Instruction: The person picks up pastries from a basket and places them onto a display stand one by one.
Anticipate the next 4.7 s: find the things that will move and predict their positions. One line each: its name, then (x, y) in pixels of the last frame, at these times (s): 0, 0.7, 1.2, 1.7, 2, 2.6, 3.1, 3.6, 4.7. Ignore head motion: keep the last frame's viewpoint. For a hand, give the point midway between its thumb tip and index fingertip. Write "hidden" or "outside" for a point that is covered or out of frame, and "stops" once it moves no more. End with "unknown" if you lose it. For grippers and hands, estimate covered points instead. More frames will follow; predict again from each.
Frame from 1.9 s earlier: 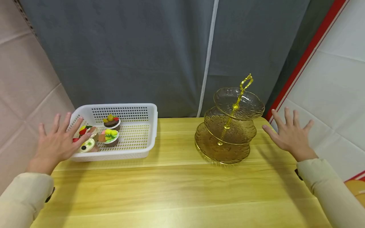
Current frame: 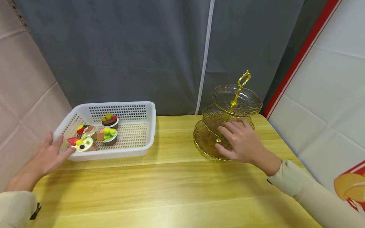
white plastic basket: (111, 130) (111, 130) (111, 130) (111, 130) (111, 129) (118, 132) stops
cupcake with green and yellow fruit: (108, 136) (109, 136) (108, 136) (108, 135) (107, 135) (113, 138) (115, 139) (116, 140) (117, 143)
cream cake with strawberry, kiwi and blueberry: (83, 144) (84, 146) (85, 145) (84, 145) (84, 145) (90, 148) (92, 150) (94, 152) (93, 153)
left hand: (65, 141) (67, 144) (69, 143) (71, 144) (72, 144) (78, 149) (81, 153) (82, 156) (78, 162)
right hand: (218, 137) (181, 132) (157, 123) (138, 125) (127, 125) (119, 131) (114, 133) (113, 138) (114, 144)

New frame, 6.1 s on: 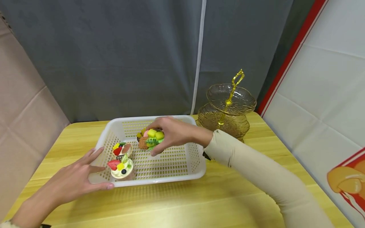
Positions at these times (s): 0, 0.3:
cupcake with green and yellow fruit: (152, 139) (166, 127)
right hand: (147, 146) (159, 133)

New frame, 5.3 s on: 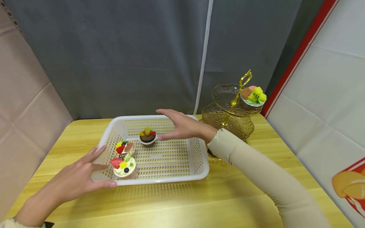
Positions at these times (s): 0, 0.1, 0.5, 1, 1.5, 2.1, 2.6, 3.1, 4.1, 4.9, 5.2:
chocolate cupcake with fruit: (148, 137) (148, 137) (148, 137) (148, 137) (147, 136) (145, 137) (145, 138) (146, 144) (148, 148) (172, 135) (185, 131)

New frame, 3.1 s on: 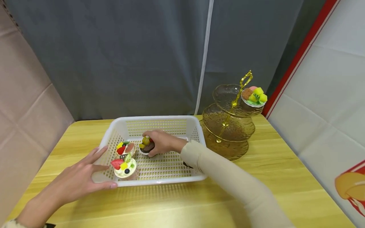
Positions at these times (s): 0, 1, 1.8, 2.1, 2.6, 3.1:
chocolate cupcake with fruit: (147, 145) (149, 148) (173, 135) (185, 132) (204, 119) (222, 103)
right hand: (144, 146) (143, 152) (168, 137) (182, 131) (203, 118) (221, 103)

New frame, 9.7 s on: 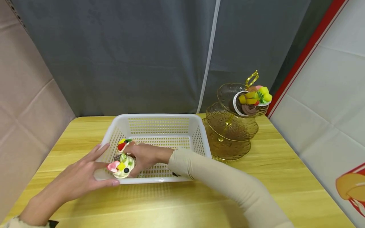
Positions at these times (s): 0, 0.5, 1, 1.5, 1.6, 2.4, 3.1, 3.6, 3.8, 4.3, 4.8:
cream cake with strawberry, kiwi and blueberry: (123, 167) (124, 163) (127, 151) (147, 138) (150, 137) (188, 127) (210, 124) (218, 123) (220, 123) (226, 123) (235, 124)
right hand: (126, 172) (126, 167) (129, 155) (148, 142) (151, 141) (189, 129) (212, 125) (219, 124) (221, 124) (228, 124) (236, 124)

